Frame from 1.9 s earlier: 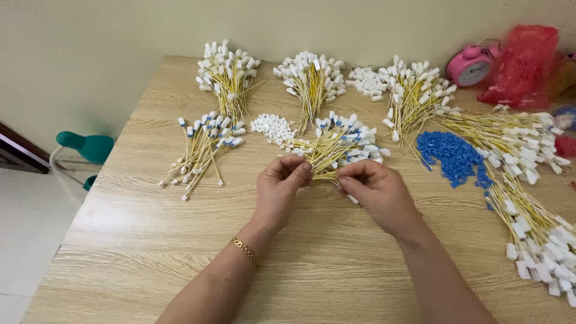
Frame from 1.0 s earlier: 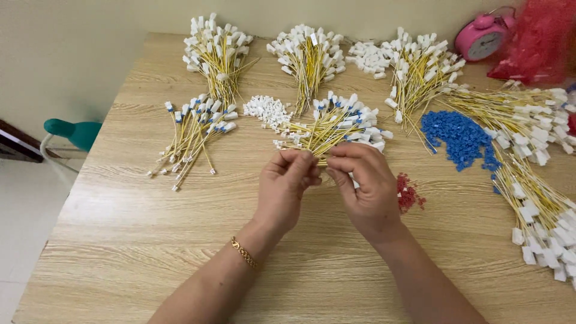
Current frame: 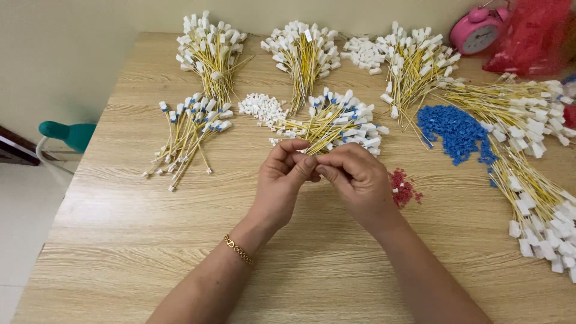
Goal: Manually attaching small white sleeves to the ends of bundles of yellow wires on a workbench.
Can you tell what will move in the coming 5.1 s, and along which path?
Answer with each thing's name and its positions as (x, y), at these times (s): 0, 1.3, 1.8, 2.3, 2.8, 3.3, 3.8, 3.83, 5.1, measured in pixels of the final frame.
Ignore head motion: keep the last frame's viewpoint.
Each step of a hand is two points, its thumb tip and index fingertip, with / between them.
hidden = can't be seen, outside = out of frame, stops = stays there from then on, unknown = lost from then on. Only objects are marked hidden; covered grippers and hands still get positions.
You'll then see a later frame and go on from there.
yellow wire with white connectors: (328, 151) (327, 153) (327, 154) (330, 156) (329, 155) (331, 156) (192, 118) (187, 117) (209, 137)
left hand: (309, 159)/(308, 146) (312, 162)/(311, 148) (311, 161)/(310, 148) (315, 164)/(314, 151) (311, 160)/(310, 145) (322, 170)/(321, 155) (162, 107)/(155, 101) (159, 111)/(153, 106) (293, 166)/(291, 159)
right hand: (321, 169)/(321, 161) (323, 171)/(319, 159) (324, 171)/(323, 164) (326, 173)/(325, 164) (327, 171)/(322, 162) (328, 173)/(324, 166) (402, 162)/(404, 144) (408, 169)/(409, 151) (422, 198)/(428, 195)

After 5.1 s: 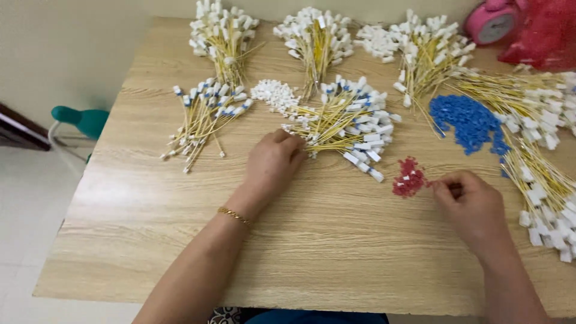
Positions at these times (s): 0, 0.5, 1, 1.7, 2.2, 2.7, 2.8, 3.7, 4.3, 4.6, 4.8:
yellow wire with white connectors: hidden (333, 146) (339, 142) (341, 144) (342, 143) (342, 145) (344, 144) (214, 112) hidden hidden hidden
left hand: (303, 154)/(302, 146) (303, 153)/(302, 146) (309, 150)/(312, 142) (318, 155)/(321, 142) (320, 155)/(322, 140) (323, 162)/(326, 144) (324, 158)/(328, 141) (232, 138)/(231, 128) (293, 152)/(290, 148) (294, 145)/(289, 141) (293, 149)/(289, 147)
right hand: (433, 188)/(440, 185) (367, 156)/(364, 149) (337, 160)/(335, 152) (333, 158)/(333, 150) (331, 159)/(331, 152) (335, 163)/(333, 157) (336, 161)/(334, 155) (458, 190)/(462, 184) (430, 169)/(433, 166) (426, 167)/(430, 166) (430, 166)/(433, 167)

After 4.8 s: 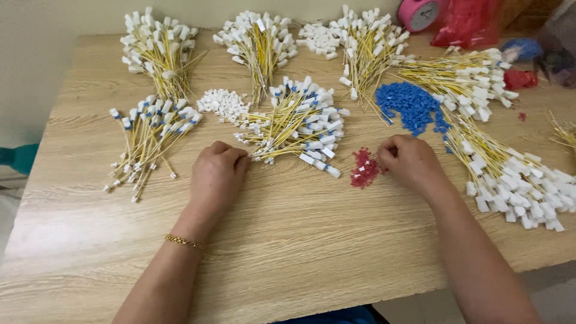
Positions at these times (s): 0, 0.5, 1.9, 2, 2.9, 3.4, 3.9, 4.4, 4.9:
yellow wire with white connectors: hidden (275, 152) (287, 138) (287, 138) (286, 141) (287, 146) stops
left hand: (248, 157)/(244, 156) (241, 156)/(243, 151) (259, 154)/(264, 150) (258, 155)/(262, 148) (266, 164)/(265, 154) (269, 168)/(267, 152) (266, 167)/(265, 150) (268, 168)/(266, 151) (265, 165)/(263, 149)
right hand: (382, 154)/(385, 154) (383, 154)/(385, 151) (290, 155)/(285, 152) (291, 157)/(286, 153) (280, 165)/(278, 159) stops

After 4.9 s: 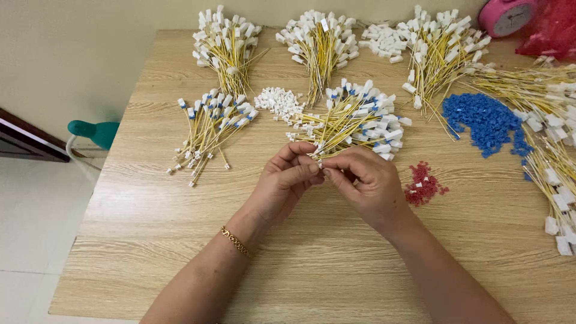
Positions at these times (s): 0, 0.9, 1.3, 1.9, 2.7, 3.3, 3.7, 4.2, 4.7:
yellow wire with white connectors: (337, 149) (339, 152) (320, 136) (222, 132) hidden hidden hidden hidden hidden
yellow wire with white connectors: hidden hidden hidden hidden (327, 152) (338, 147) (337, 134) (347, 136) (347, 143)
left hand: (312, 166)/(312, 150) (317, 173)/(316, 151) (280, 141)/(277, 125) (221, 152)/(217, 141) (297, 166)/(290, 160) (306, 151)/(306, 146) (306, 136)/(309, 136) (320, 156)/(319, 142) (327, 163)/(324, 145)
right hand: (329, 172)/(326, 165) (331, 176)/(327, 169) (350, 153)/(346, 140) (463, 196)/(464, 185) (455, 176)/(459, 170) (471, 176)/(471, 174) (435, 159)/(431, 154) (345, 166)/(341, 156) (341, 167)/(342, 157)

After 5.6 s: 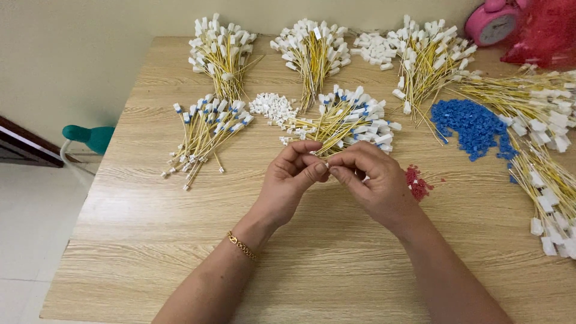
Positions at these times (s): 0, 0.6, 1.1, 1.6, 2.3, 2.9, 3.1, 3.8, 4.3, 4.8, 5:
yellow wire with white connectors: (340, 148) (343, 149) (200, 115) hidden hidden hidden hidden hidden hidden hidden hidden
yellow wire with white connectors: hidden hidden hidden hidden (330, 150) (323, 146) (325, 142) (316, 135) (317, 137) stops
left hand: (320, 165)/(320, 146) (326, 170)/(327, 149) (172, 122)/(168, 118) (261, 159)/(260, 152) (301, 161)/(296, 157) (296, 158)/(296, 153) (294, 154)/(297, 147) (289, 154)/(288, 137) (294, 156)/(292, 140) (294, 159)/(293, 141) (290, 159)/(291, 139)
right hand: (334, 171)/(332, 163) (337, 171)/(334, 164) (457, 180)/(460, 174) (438, 174)/(447, 173) (430, 154)/(432, 150) (428, 140)/(435, 139) (396, 142)/(398, 141) (307, 159)/(304, 151) (303, 157)/(304, 150) (303, 161)/(302, 154) (307, 164)/(302, 159)

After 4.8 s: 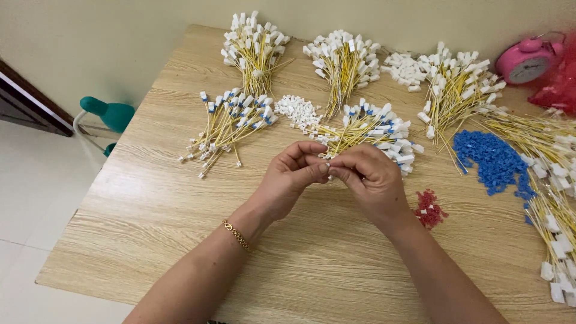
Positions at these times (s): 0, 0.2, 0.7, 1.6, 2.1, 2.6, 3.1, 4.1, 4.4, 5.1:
yellow wire with white connectors: (347, 151) (347, 151) (341, 141) hidden hidden hidden hidden hidden hidden hidden
yellow wire with white connectors: hidden hidden hidden hidden hidden hidden (359, 165) (346, 138) (340, 138) (342, 144)
left hand: (322, 166)/(323, 149) (319, 167)/(322, 147) (312, 154)/(312, 138) (314, 158)/(314, 148) (330, 173)/(328, 167) (330, 173)/(328, 167) (340, 181)/(334, 170) (309, 149)/(312, 144) (313, 152)/(313, 138) (319, 161)/(320, 142)
right hand: (332, 171)/(333, 164) (336, 174)/(332, 168) (339, 162)/(335, 155) (444, 187)/(438, 176) (448, 194)/(445, 186) (440, 195)/(440, 191) (441, 196)/(441, 189) (333, 156)/(328, 147) (330, 156)/(330, 149) (328, 163)/(328, 157)

